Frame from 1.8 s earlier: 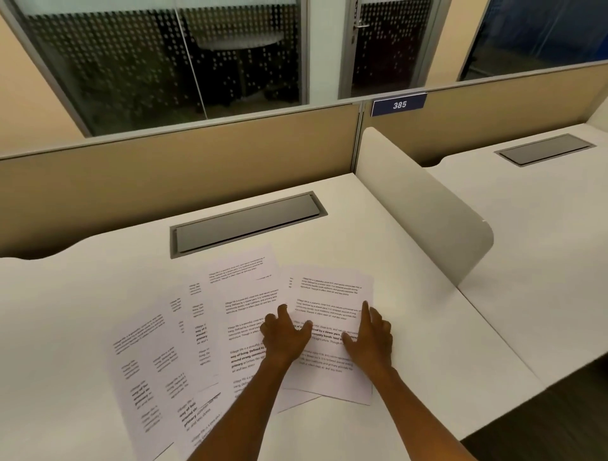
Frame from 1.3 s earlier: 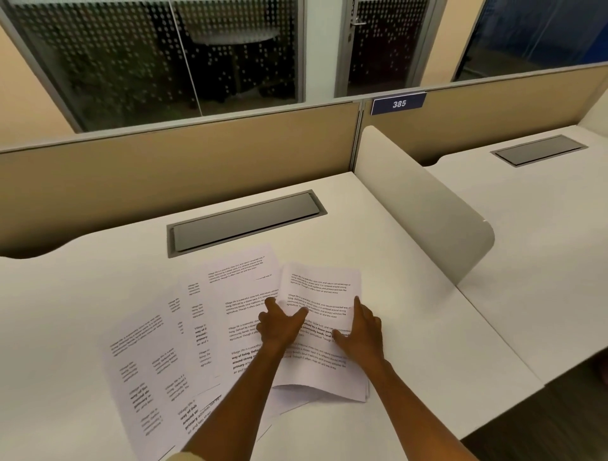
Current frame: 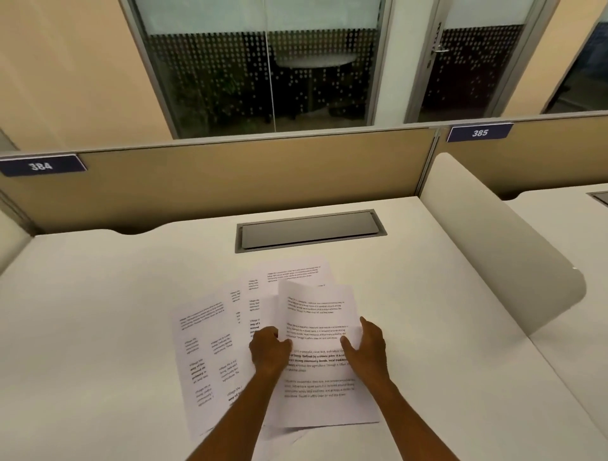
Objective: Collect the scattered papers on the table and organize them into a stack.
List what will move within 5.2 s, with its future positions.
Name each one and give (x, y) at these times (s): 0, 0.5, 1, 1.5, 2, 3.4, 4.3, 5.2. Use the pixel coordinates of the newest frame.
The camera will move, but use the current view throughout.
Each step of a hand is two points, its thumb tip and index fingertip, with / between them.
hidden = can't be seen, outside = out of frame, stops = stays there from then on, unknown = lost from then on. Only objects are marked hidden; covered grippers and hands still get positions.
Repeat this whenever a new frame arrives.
stack of printed white papers: (313, 350) (305, 352) (298, 353) (286, 350) (283, 350) (262, 364) (242, 362) (239, 355)
left hand: (288, 340)/(284, 343) (287, 335)/(271, 331) (283, 338)/(265, 333) (256, 349)/(246, 344) (264, 332)/(243, 335) (234, 362)/(218, 361) (214, 356)/(192, 360) (209, 344)/(202, 333)
right hand: (341, 337)/(362, 319) (328, 336)/(354, 320) (318, 328)/(348, 313) (308, 332)/(331, 315) (300, 331)/(326, 313) (282, 340)/(305, 319) (260, 343)/(283, 322) (261, 341)/(289, 317)

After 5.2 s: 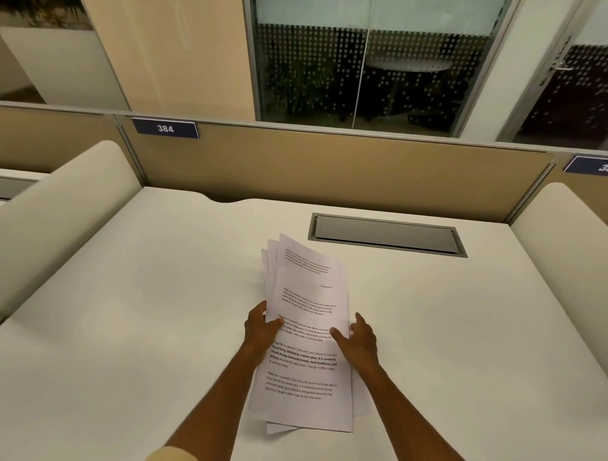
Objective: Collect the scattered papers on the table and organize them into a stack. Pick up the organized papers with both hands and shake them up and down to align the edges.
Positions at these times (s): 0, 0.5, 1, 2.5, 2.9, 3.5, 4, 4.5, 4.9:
stack of printed white papers: (307, 335) (319, 313) (343, 267) (350, 254) (344, 264) (341, 290) (345, 275) (344, 260) (342, 256)
left hand: (284, 316)/(278, 304) (300, 287)/(296, 273) (311, 260)/(306, 254) (312, 254)/(307, 250) (312, 261)/(300, 252) (311, 257)/(301, 254) (312, 249)/(305, 241) (305, 216)/(299, 215) (300, 208)/(293, 203)
right hand: (329, 328)/(357, 314) (344, 306)/(352, 299) (372, 268)/(381, 258) (382, 270)/(388, 264) (374, 270)/(387, 261) (372, 270)/(386, 262) (375, 264)/(395, 248) (383, 239)/(391, 227) (373, 266)/(374, 258)

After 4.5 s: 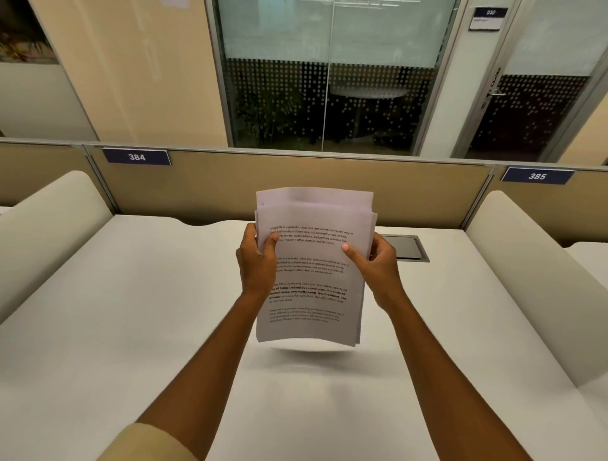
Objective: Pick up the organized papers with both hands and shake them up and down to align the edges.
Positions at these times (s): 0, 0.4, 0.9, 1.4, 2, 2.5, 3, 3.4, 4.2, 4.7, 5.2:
stack of printed white papers: (312, 268) (310, 265) (318, 263) (324, 264) (319, 277) (316, 289) stops
left hand: (273, 230)/(268, 230) (269, 223)/(263, 220) (296, 277)/(297, 263) (292, 283)/(293, 274) (297, 286)/(288, 276) (280, 255)/(283, 258) (272, 246)/(284, 261) (273, 241)/(287, 258) (271, 235)/(283, 254) (281, 230)/(284, 253) (289, 279)/(287, 269)
right hand: (345, 246)/(352, 236) (339, 272)/(340, 265) (343, 274)/(343, 268) (338, 284)/(341, 276) (333, 293)/(339, 282) (341, 261)/(351, 255) (360, 244)/(355, 257) (364, 244)/(355, 256) (361, 244)/(352, 256) (371, 242)/(353, 253) (335, 281)/(354, 264)

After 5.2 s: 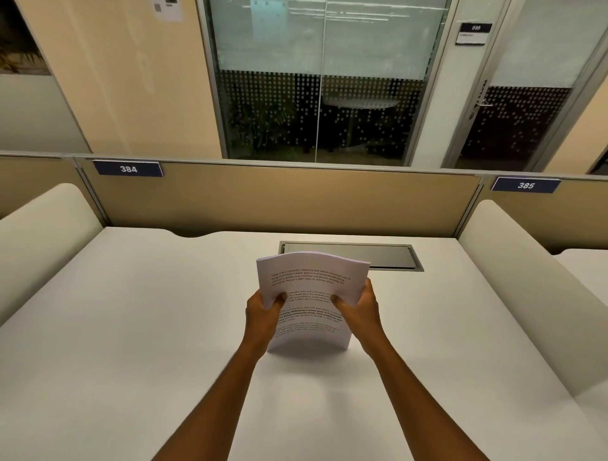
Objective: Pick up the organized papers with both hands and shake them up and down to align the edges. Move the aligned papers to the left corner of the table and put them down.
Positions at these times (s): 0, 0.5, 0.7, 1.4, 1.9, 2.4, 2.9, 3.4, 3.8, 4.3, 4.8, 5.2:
stack of printed white papers: (311, 299) (312, 294) (310, 303) (315, 298) (317, 277) (327, 281) (325, 298) (317, 314) (311, 322) (309, 322) (317, 313) (316, 290)
left hand: (283, 293)/(281, 283) (281, 287)/(279, 278) (282, 301)/(280, 291) (284, 302)/(283, 290) (289, 263)/(298, 257) (304, 263)/(309, 260) (271, 292)/(259, 274) (269, 316)/(270, 308) (260, 328)/(260, 317) (260, 330)/(257, 316) (267, 306)/(269, 298) (279, 271)/(286, 268)
right hand: (330, 294)/(348, 276) (337, 291)/(347, 276) (334, 305)/(343, 290) (338, 304)/(349, 290) (368, 269)/(384, 251) (358, 259)/(361, 257) (372, 280)/(373, 275) (364, 306)/(365, 300) (356, 322)/(361, 310) (354, 325)/(364, 312) (359, 318)/(373, 307) (371, 282)/(390, 260)

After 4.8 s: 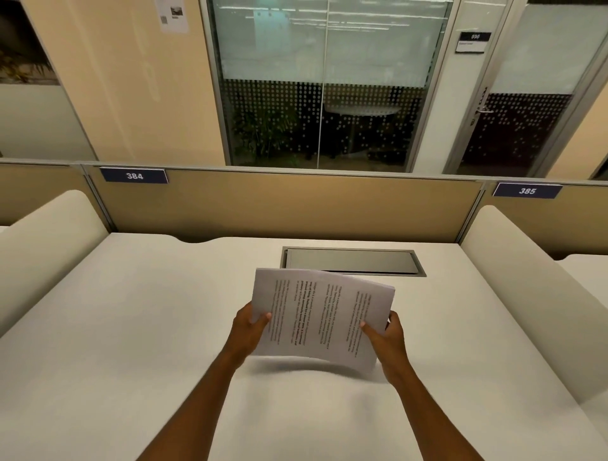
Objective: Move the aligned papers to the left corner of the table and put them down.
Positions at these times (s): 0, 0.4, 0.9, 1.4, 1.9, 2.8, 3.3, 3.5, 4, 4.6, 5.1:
stack of printed white papers: (319, 317) (319, 294) (327, 292) (327, 290) (325, 302) (319, 310) (323, 292) (321, 281) (324, 283) (336, 295) (327, 307)
left hand: (270, 311)/(272, 302) (282, 276)/(289, 273) (295, 266)/(301, 266) (284, 283)/(280, 276) (293, 296)/(293, 290) (288, 314)/(287, 303) (291, 281)/(294, 276) (289, 269)/(295, 266) (306, 261)/(309, 262) (282, 279)/(270, 278) (278, 313)/(282, 304)
right hand: (361, 323)/(376, 312) (373, 287)/(392, 265) (343, 270)/(342, 267) (357, 274)/(356, 270) (356, 295)/(358, 289) (348, 313)/(352, 306) (357, 284)/(367, 275) (368, 270)/(379, 265) (363, 275)/(366, 273) (378, 279)/(379, 276) (378, 295)/(377, 289)

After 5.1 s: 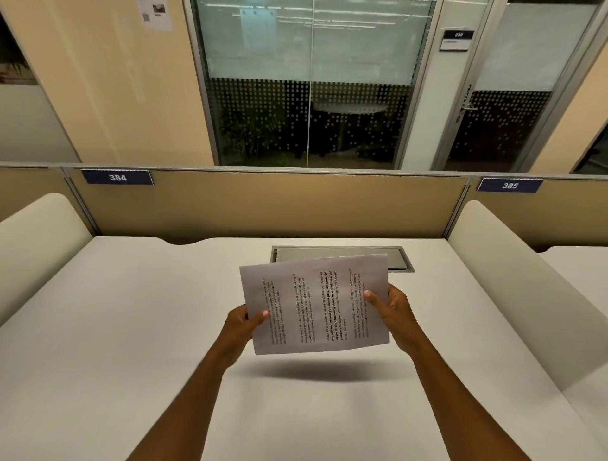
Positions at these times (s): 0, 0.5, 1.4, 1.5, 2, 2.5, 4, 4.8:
stack of printed white papers: (316, 305) (315, 303) (309, 324) (308, 321) (310, 318) (315, 312) (344, 290) (329, 310)
left hand: (267, 313)/(271, 304) (263, 310)/(266, 302) (257, 338)/(260, 326) (258, 336)/(259, 324) (258, 327)/(261, 316) (272, 289)/(277, 287) (313, 310)/(313, 304) (296, 324)/(294, 322)
right hand: (366, 292)/(365, 286) (365, 300)/(365, 290) (358, 324)/(359, 314) (357, 322)/(359, 311) (358, 319)/(361, 310) (375, 313)/(385, 305) (379, 304)/(374, 300) (361, 318)/(360, 317)

